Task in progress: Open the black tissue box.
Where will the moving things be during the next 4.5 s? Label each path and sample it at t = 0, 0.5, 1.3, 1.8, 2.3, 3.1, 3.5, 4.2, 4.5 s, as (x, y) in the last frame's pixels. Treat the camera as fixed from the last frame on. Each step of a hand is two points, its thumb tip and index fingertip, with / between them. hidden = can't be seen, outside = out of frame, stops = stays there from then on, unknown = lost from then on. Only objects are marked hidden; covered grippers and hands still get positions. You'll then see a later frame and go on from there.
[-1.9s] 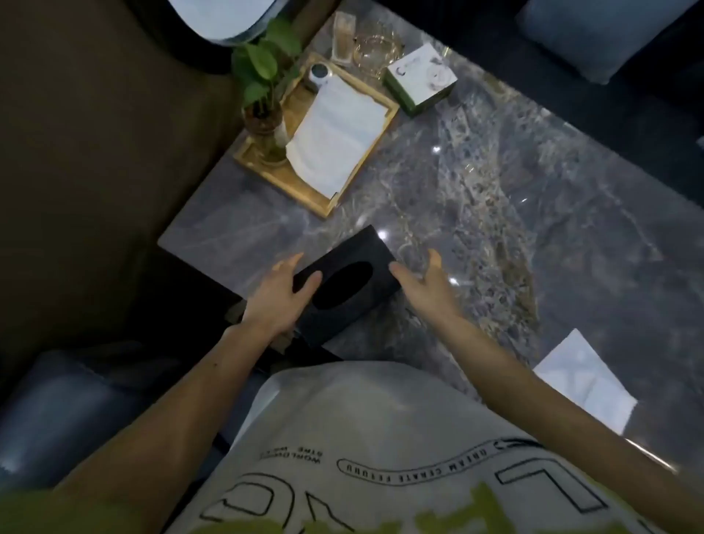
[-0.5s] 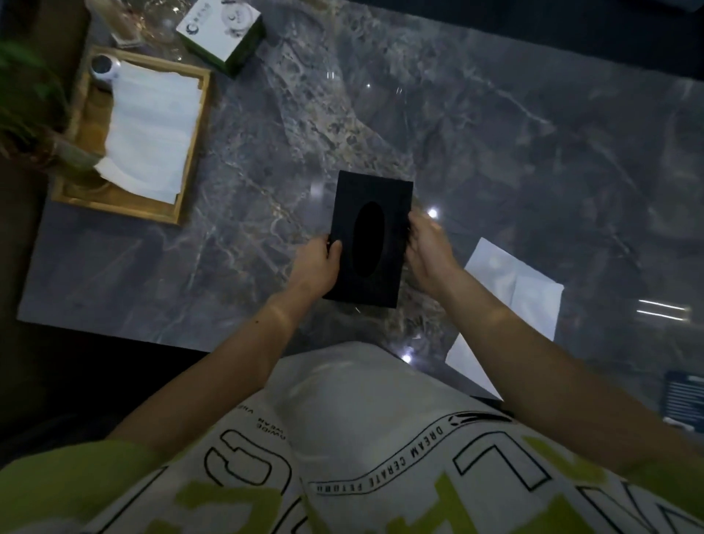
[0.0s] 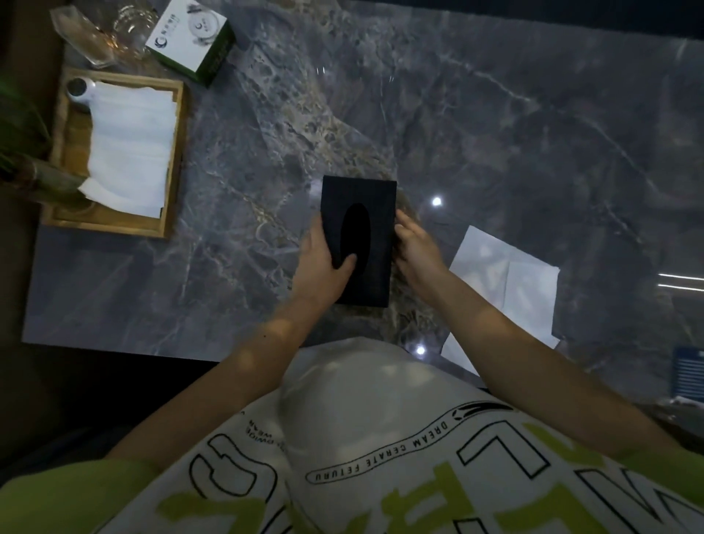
black tissue box: (357, 240) (357, 238) (352, 239) (355, 233) (356, 233) (371, 227) (371, 228) (355, 230) (374, 228)
left hand: (359, 257)/(321, 214) (399, 280)/(343, 213) (391, 277)/(334, 206) (346, 261)/(330, 223) (346, 253)/(337, 215) (377, 282)/(336, 215) (380, 282)/(331, 215) (323, 225)/(320, 213) (313, 235)/(311, 217)
right hand: (394, 230)/(388, 213) (405, 232)/(389, 233) (407, 230)/(386, 236) (385, 225)/(364, 240) (379, 237)/(381, 225) (335, 229)/(411, 208) (334, 231)/(413, 209) (389, 212)/(376, 215) (430, 203)/(396, 207)

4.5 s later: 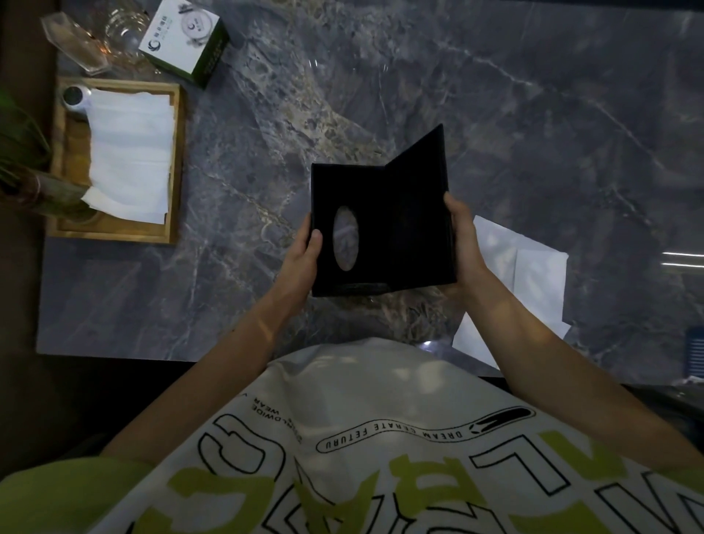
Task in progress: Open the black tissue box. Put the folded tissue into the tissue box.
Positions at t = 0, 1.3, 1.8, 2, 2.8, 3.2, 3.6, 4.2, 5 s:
black tissue box: (381, 224) (374, 238) stops
white tissue: (510, 329) (510, 329) (510, 329) (510, 329) (510, 329) (510, 329) (510, 329) (512, 346) (504, 313)
left hand: (319, 234)/(316, 215) (313, 253)/(317, 231) (313, 252)/(314, 229) (313, 254)/(318, 235) (348, 262)/(331, 226) (470, 304)/(471, 275) (489, 336)/(468, 305) (469, 335)/(464, 336) (468, 290)/(475, 291)
right hand: (438, 196)/(402, 202) (385, 257)/(409, 222) (386, 259)/(410, 223) (386, 261)/(409, 227) (431, 294)/(452, 263) (517, 303)/(542, 273) (523, 320)/(533, 292) (529, 319)/(528, 315) (521, 301)/(525, 310)

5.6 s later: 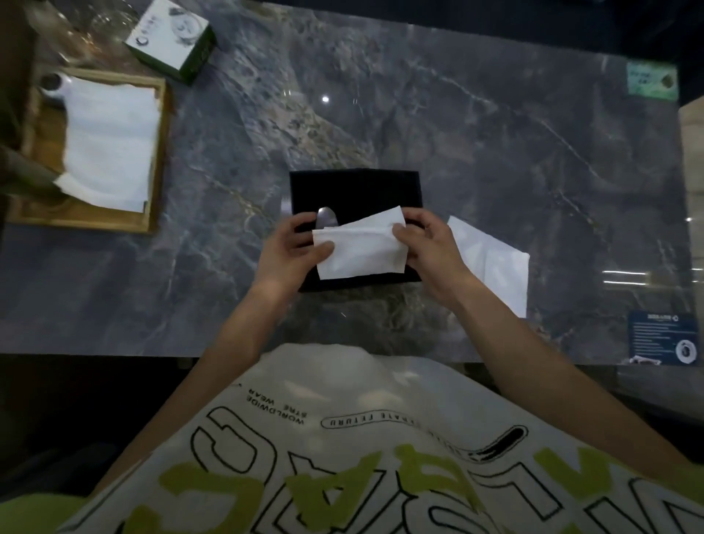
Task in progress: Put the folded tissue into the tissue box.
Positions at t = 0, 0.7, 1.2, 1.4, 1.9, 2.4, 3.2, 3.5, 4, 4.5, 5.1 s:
white tissue: (361, 247) (339, 233) (345, 226) (346, 233) (336, 231) (331, 221) stops
left hand: (331, 243)/(316, 218) (304, 231)/(306, 215) (308, 225)/(309, 222) (322, 239)/(319, 223) (311, 229)/(312, 227) (311, 232)/(317, 224) (318, 244)/(313, 246) (320, 246)/(315, 243) (322, 247)/(317, 239) (349, 241)/(337, 211) (468, 275)/(474, 245)
right hand: (393, 226)/(392, 216) (370, 229)/(368, 208) (375, 216)/(374, 217) (366, 211)/(365, 212) (349, 226)/(347, 215) (348, 216)/(342, 213) (339, 223)/(333, 211) (339, 232)/(342, 227) (344, 229)/(345, 226) (381, 234)/(376, 204) (498, 281)/(509, 257)

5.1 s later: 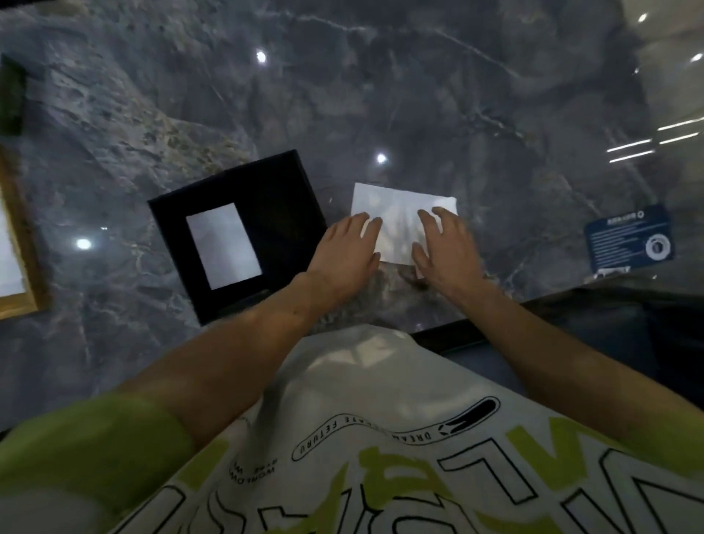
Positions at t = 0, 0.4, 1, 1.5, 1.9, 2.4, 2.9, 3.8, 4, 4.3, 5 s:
white tissue: (427, 230) (427, 230) (434, 242) (440, 231) (355, 234) (238, 246) (168, 262) (163, 278) (182, 276) (185, 271) (201, 257)
left hand: (379, 251)/(380, 214) (414, 261)/(417, 231) (410, 235)/(395, 220) (405, 224)/(393, 219) (334, 225)/(346, 223) (224, 247)/(226, 240) (157, 258)/(128, 219) (136, 269)/(112, 248) (155, 274)/(148, 258) (161, 271)/(163, 265) (180, 263)/(174, 250)
right hand: (421, 243)/(428, 212) (451, 247)/(460, 223) (451, 235)/(454, 236) (440, 224)/(447, 224) (366, 219)/(371, 219) (256, 217)/(257, 221) (180, 227)/(172, 242) (197, 270)/(190, 222) (213, 264)/(201, 243) (215, 259)/(215, 254) (213, 239)/(214, 240)

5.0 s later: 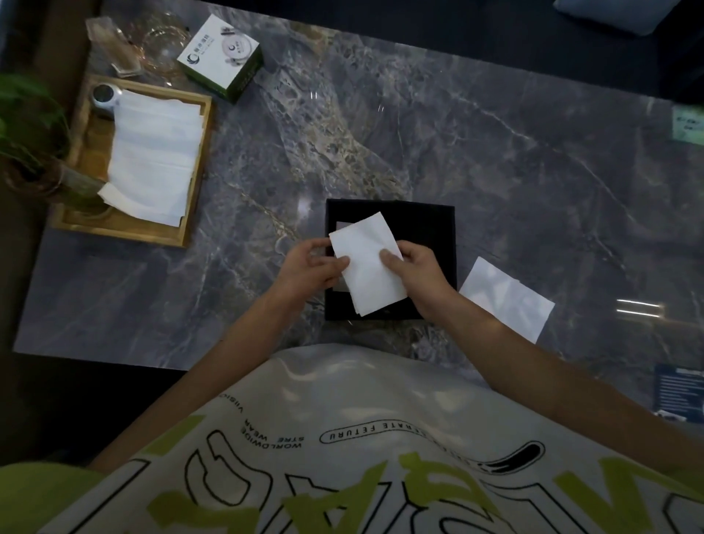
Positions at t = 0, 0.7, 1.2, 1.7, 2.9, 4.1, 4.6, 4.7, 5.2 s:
white tissue: (368, 263) (361, 260) (363, 256) (360, 250) (343, 244) stops
white tissue: (506, 301) (506, 301) (506, 301) (506, 301) (506, 301) (500, 307) (524, 313) (517, 312) (413, 290)
left hand: (347, 261)/(335, 247) (339, 248)/(346, 238) (350, 264)/(347, 260) (357, 276)/(353, 270) (508, 314)/(505, 286) (497, 327)/(496, 321) (505, 321)/(504, 310) (514, 315)/(504, 303) (410, 278)/(407, 286)
right hand: (381, 253)/(376, 253) (382, 249)/(377, 239) (373, 267)/(374, 263) (379, 281)/(365, 255) (523, 316)/(540, 291) (521, 295)/(523, 295) (534, 296)/(530, 281) (528, 292)/(524, 286) (420, 273)/(422, 243)

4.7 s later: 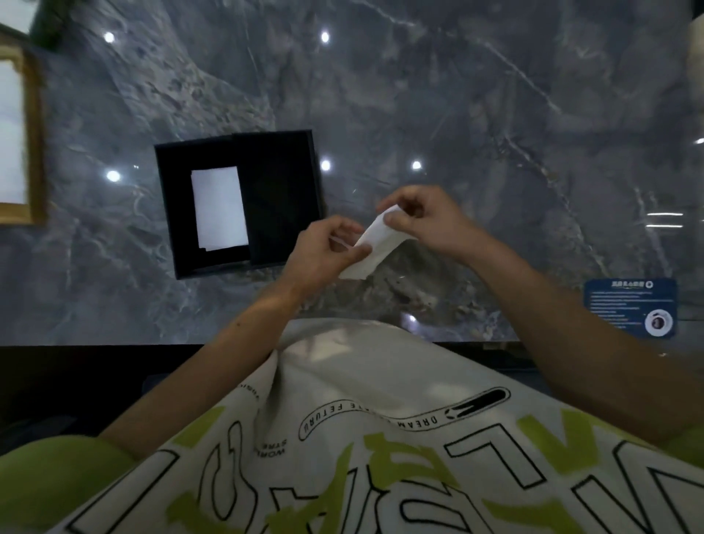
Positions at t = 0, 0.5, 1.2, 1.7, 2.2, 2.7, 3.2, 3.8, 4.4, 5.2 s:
white tissue: (375, 242) (226, 235) (194, 220) (202, 205) (210, 199) (210, 200) (213, 195) (212, 196) (193, 212) (193, 212)
left hand: (369, 246)/(363, 235) (213, 221)/(211, 230) (164, 215)/(163, 208) (173, 207)/(188, 200) (194, 228)/(202, 218) (203, 226)/(207, 212) (205, 228)/(212, 219) (206, 223)/(212, 215) (148, 230)/(144, 203) outside
right hand: (386, 217)/(378, 211) (233, 214)/(237, 178) (216, 214)/(216, 208) (215, 193)/(211, 177) (217, 216)/(224, 208) (219, 223)/(221, 199) (231, 229)/(225, 206) (221, 219)/(223, 212) (186, 223)/(184, 181) (28, 213)/(8, 161)

